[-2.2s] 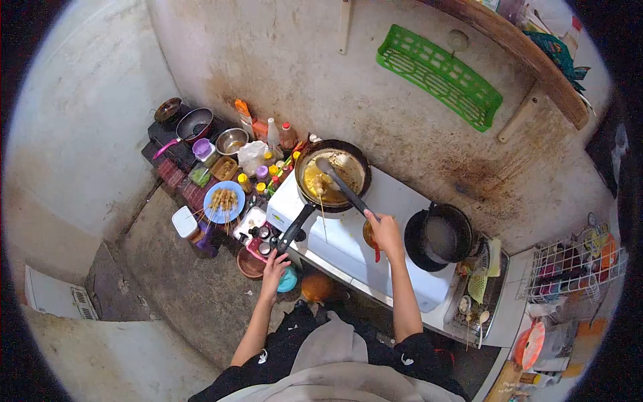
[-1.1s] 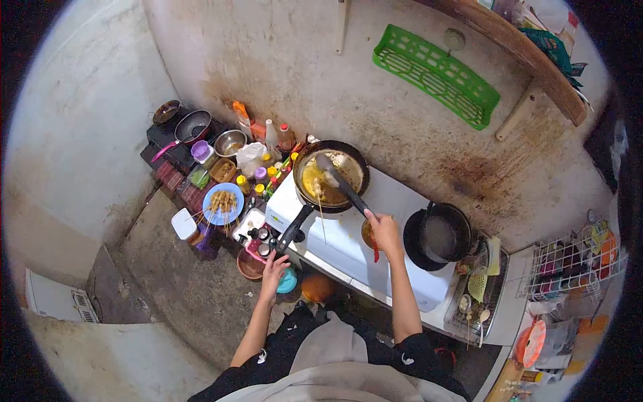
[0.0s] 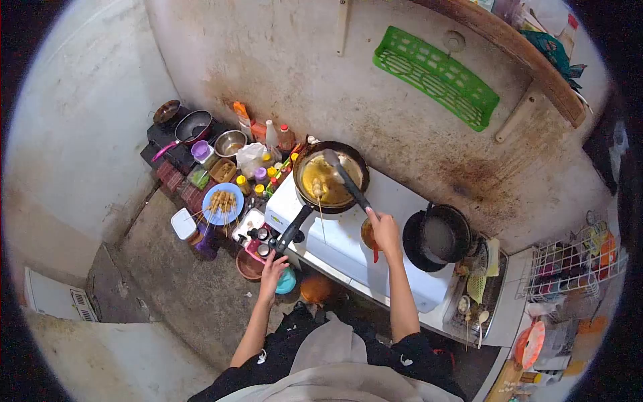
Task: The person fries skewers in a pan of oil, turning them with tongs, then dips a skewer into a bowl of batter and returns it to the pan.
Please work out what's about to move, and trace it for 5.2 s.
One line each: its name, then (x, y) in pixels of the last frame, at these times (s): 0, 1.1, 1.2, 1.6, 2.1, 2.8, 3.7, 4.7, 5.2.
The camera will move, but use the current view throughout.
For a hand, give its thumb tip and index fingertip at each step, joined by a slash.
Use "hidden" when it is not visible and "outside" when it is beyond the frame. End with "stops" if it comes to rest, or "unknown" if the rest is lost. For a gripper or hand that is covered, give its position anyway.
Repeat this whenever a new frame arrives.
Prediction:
black kitchen tongs: (352, 186) (352, 194) (349, 197) (354, 192) (351, 191) (345, 198) (352, 190) (347, 196) (364, 204)
left hand: (279, 261)/(274, 250) (278, 262)/(273, 250) (279, 260)/(274, 249) (278, 261)/(273, 250) (277, 260)/(273, 249) (277, 260)/(273, 249) (285, 260)/(275, 241) (309, 240)/(301, 227) (315, 219)/(317, 221)
right hand: (368, 211)/(374, 218) (374, 215)/(379, 222) (373, 217)/(377, 223) (375, 215)/(377, 224) (372, 216)/(375, 226) (370, 220)/(375, 227) (371, 217)/(374, 225) (369, 218)/(372, 226) (377, 231)/(389, 217)

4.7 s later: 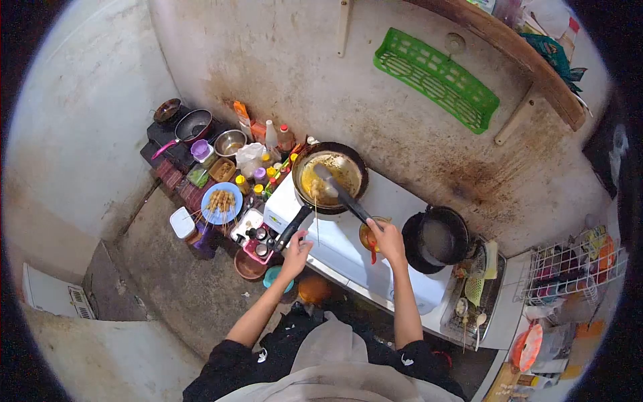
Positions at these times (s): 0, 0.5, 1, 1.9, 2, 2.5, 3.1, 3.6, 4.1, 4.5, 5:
black kitchen tongs: (348, 199) (366, 206) (429, 211) (447, 241) stops
bamboo skewer with food balls: (315, 200) (318, 200) (325, 203) (325, 196) (329, 198) (370, 219) (378, 225) (374, 242) stops
red plastic spoon: (373, 247) (373, 247) (373, 247) (373, 247) (373, 247) (377, 243) (389, 249) (394, 246) (388, 244) (395, 241) (398, 235)
left hand: (310, 243)/(302, 229) (316, 221)/(318, 224) (320, 234)/(321, 230) (320, 231)/(320, 228) (323, 233)/(323, 230) (350, 258)/(353, 253) (353, 261)/(355, 259) (352, 269)/(354, 266) (347, 271)/(350, 268) (346, 270)/(350, 268) (344, 265)/(349, 264)
right hand: (369, 221)/(373, 229) (378, 233)/(389, 220) (427, 250)/(446, 241) (440, 272)/(458, 272) (441, 272)/(460, 274) (366, 263)/(374, 255) (394, 261)/(395, 264) (402, 261)/(405, 264) (395, 265)/(399, 264) (400, 260)/(404, 261) (401, 257)/(405, 257)

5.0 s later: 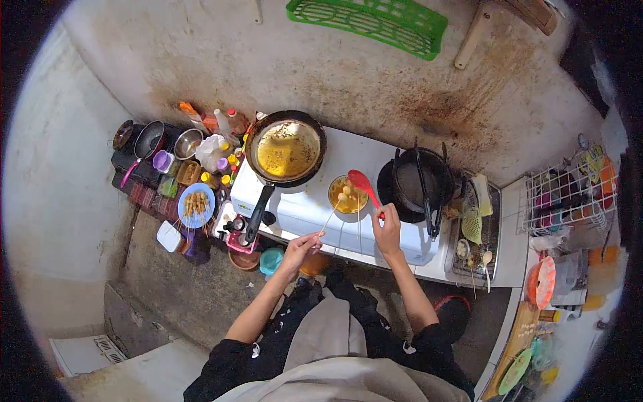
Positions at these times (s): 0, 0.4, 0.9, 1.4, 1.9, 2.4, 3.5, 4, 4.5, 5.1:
black kitchen tongs: (430, 189) (430, 189) (430, 189) (430, 189) (430, 165) (308, 178) (311, 158) (302, 158) (299, 162) (295, 164)
bamboo skewer with food balls: (338, 203) (297, 181) (282, 178) (279, 172) stops
red plastic spoon: (369, 191) (356, 200) (348, 209) stops
left hand: (316, 238)/(323, 234) (289, 219)/(293, 214) (289, 202)/(290, 200) (307, 250)/(314, 246) (277, 263)/(282, 257) (259, 268)/(263, 262) (251, 272)/(255, 265) (253, 270)/(257, 262) (256, 253)/(243, 241) (252, 248)/(245, 234)
right hand: (376, 214)/(380, 214) (367, 216)/(370, 218) (352, 226)/(354, 218) (418, 219)/(438, 203) (425, 210)/(451, 198) (324, 193)/(335, 178) (325, 170)/(344, 165) (321, 174)/(337, 177) (323, 176)/(333, 177) (315, 182)/(329, 184)

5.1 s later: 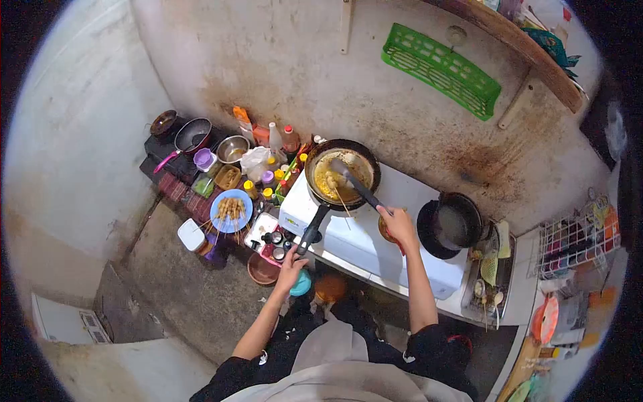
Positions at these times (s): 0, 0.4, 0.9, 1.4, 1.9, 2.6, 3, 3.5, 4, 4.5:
right hand: (381, 209)/(388, 214) (372, 208)/(379, 220) (369, 211)/(376, 218) (368, 211)/(376, 225) (368, 205)/(374, 218) (369, 204)/(378, 218) (371, 205)/(377, 221) (371, 207)/(377, 225) stops

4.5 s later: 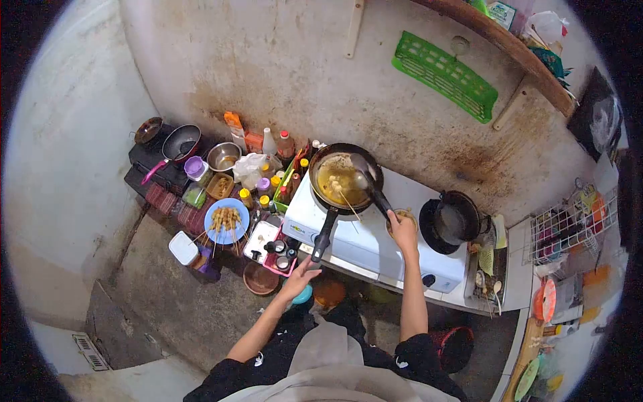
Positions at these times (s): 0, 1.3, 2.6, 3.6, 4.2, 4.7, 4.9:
right hand: (389, 213)/(391, 228) (382, 202)/(388, 215) (387, 206)/(388, 222) stops

